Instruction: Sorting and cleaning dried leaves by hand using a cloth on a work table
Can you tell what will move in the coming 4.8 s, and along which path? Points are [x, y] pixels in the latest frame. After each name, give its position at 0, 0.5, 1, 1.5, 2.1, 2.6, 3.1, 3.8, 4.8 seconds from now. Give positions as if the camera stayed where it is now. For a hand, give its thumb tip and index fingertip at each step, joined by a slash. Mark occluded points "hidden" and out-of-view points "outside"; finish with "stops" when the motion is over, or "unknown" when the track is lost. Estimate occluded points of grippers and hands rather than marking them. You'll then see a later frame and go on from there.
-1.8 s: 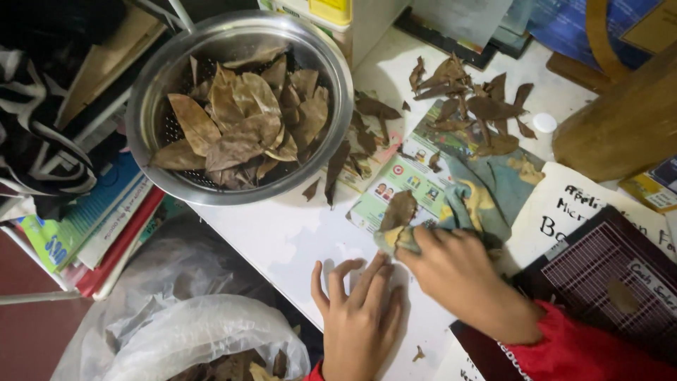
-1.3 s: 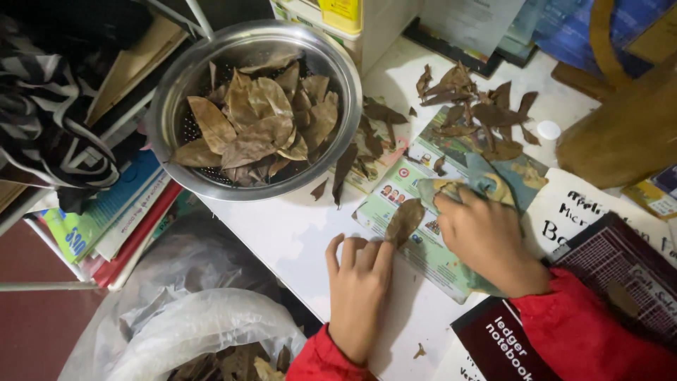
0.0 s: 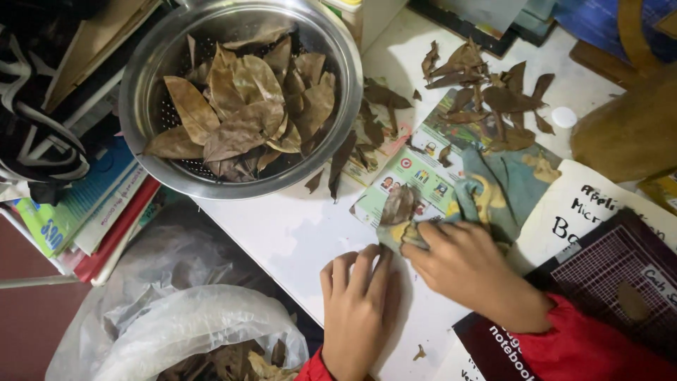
blue-green and yellow cloth: [487, 196] [488, 190] [478, 192] [483, 185] [477, 197] [480, 196] [494, 188] [504, 184] [497, 185]
oval brown dried leaf: [398, 208] [391, 217] [396, 210] [394, 214] [394, 208] [397, 207] [395, 216] [230, 188] [278, 77]
long brown dried leaf: [511, 101] [511, 101] [511, 101] [511, 101] [511, 101] [511, 101] [511, 101] [511, 101] [472, 104]
left hand: [395, 275]/[388, 252] [391, 276]/[388, 248] [390, 274]/[389, 247] [394, 281]/[390, 260] [401, 283]/[387, 257] [396, 273]/[385, 275] [385, 260]/[393, 246] [240, 206]/[248, 205] [446, 115]/[445, 88]
right hand: [415, 253]/[414, 252] [432, 216]/[425, 211] [431, 244]/[425, 245] [441, 207]/[438, 214] [411, 239]/[405, 233] [413, 239]/[418, 247] [429, 210]/[424, 210] [434, 214]/[425, 205] [421, 224]/[426, 222]

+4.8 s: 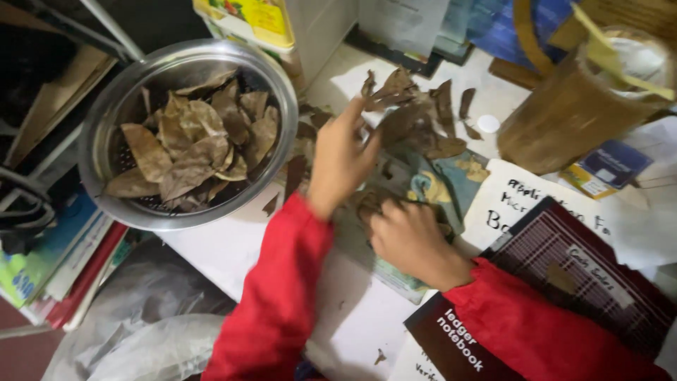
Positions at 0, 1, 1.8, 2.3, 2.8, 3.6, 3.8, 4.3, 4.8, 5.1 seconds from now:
blue-green and yellow cloth: [436, 190] [421, 198] [420, 205] [424, 203] [418, 213] [417, 205] [418, 202] [420, 205] [424, 210] [431, 203]
long brown dried leaf: [400, 122] [341, 242] [349, 226] [348, 236] [346, 239] [348, 241] [351, 250] [351, 241] [355, 255] [359, 250]
left hand: [378, 134]/[373, 111] [331, 274]/[333, 254] [333, 271]/[333, 252] [334, 273]/[331, 247] [342, 259]/[336, 225] [359, 287]/[357, 275] [358, 284]/[356, 273] [358, 283]/[353, 271] [357, 283]/[354, 270] [355, 285]/[352, 279]
right hand: [374, 234]/[379, 232] [386, 237]/[383, 232] [381, 256]/[389, 262] [393, 248]/[391, 248] [381, 268]/[373, 269] [393, 255]/[400, 267] [379, 244]/[383, 249] [391, 255]/[399, 272] [403, 274]/[396, 279] [409, 249]/[395, 241]

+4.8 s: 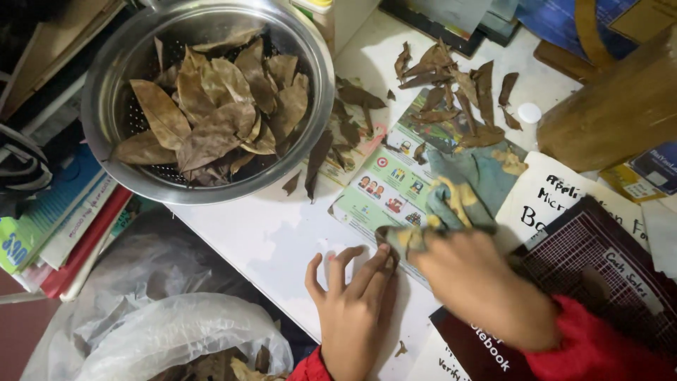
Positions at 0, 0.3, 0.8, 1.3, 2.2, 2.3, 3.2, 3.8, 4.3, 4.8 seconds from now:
blue-green and yellow cloth: [460, 199] [468, 192] [471, 195] [467, 187] [455, 193] [457, 198] [453, 203] [457, 195] [454, 192] [461, 189]
long brown dried leaf: [387, 241] [391, 236] [395, 230] [383, 216] [379, 231] [378, 236] [387, 214] [387, 217] [380, 246] [386, 237]
left hand: [392, 271]/[389, 258] [391, 274]/[387, 267] [373, 269]/[385, 257] [377, 272]/[379, 244] [373, 275]/[368, 256] [369, 276]/[368, 265] [373, 272]/[370, 261] [369, 268]/[367, 266] [375, 264]/[364, 274] [383, 268]/[376, 241]
right hand: [432, 264]/[423, 269] [441, 238]/[425, 229] [446, 225]/[448, 231] [423, 233]/[417, 235] [410, 236]/[402, 229] [406, 259]/[398, 258] [407, 275]/[406, 272] [405, 245]/[388, 236] [404, 232]/[384, 229] [419, 217]/[416, 221]

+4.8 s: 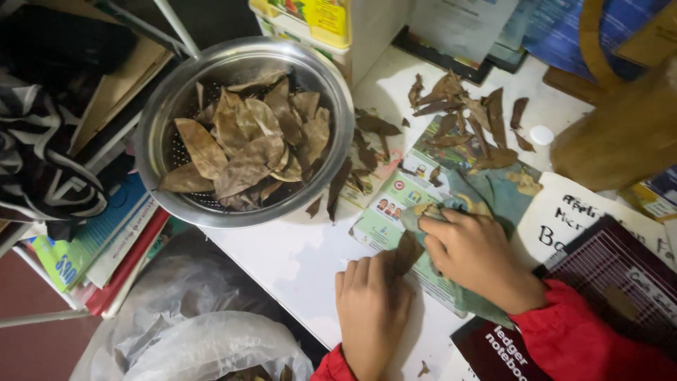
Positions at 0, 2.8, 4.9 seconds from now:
long brown dried leaf: [404, 255] [229, 153] [229, 153]
left hand: [402, 284]/[394, 258] outside unknown
right hand: [435, 234]/[433, 238] [435, 233]/[426, 230] [431, 231]/[415, 227]

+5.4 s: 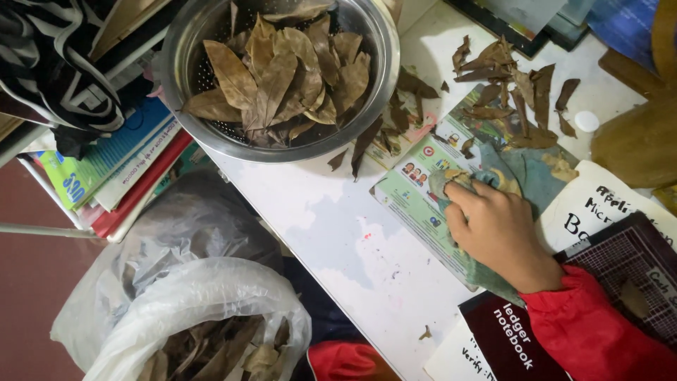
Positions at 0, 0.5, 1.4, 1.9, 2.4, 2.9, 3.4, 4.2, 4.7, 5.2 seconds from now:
handful of dried leaves: hidden [290, 251] [472, 85] [470, 90] stops
narrow curled dried leaf: hidden hidden hidden hidden [447, 49] [478, 77] [423, 179] [413, 196] [410, 193] [412, 177]
right hand: [462, 203]/[448, 201] [457, 204]/[458, 204] [459, 203]/[456, 204] [456, 201]/[455, 202] [458, 201]/[456, 201] [459, 202]/[458, 206] [465, 195]/[441, 177] [459, 200]/[458, 206] [458, 203]/[440, 193] [452, 204]/[436, 201]

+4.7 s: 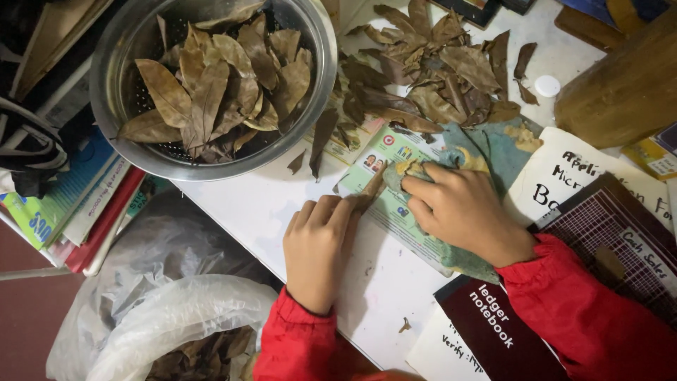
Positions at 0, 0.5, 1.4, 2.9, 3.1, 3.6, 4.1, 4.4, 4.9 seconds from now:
narrow curled dried leaf: [369, 190] [370, 173] [367, 188] [372, 188] [364, 193] [365, 179] [364, 194] [364, 189] [365, 181]
left hand: [352, 209]/[353, 208] [353, 203]/[363, 195] [363, 217]/[353, 213] [350, 208]/[345, 187] [351, 204]/[341, 198] [352, 206]/[350, 186] [355, 209]/[354, 190] [353, 208]/[353, 189] [363, 226]/[353, 184]
right hand: [422, 192]/[403, 184] [415, 195]/[399, 194] [416, 186]/[382, 174] [391, 222]/[391, 226] [398, 202]/[401, 207] [397, 216]/[393, 221] [400, 198]/[395, 197] [404, 190]/[399, 188] [395, 215]/[396, 221]

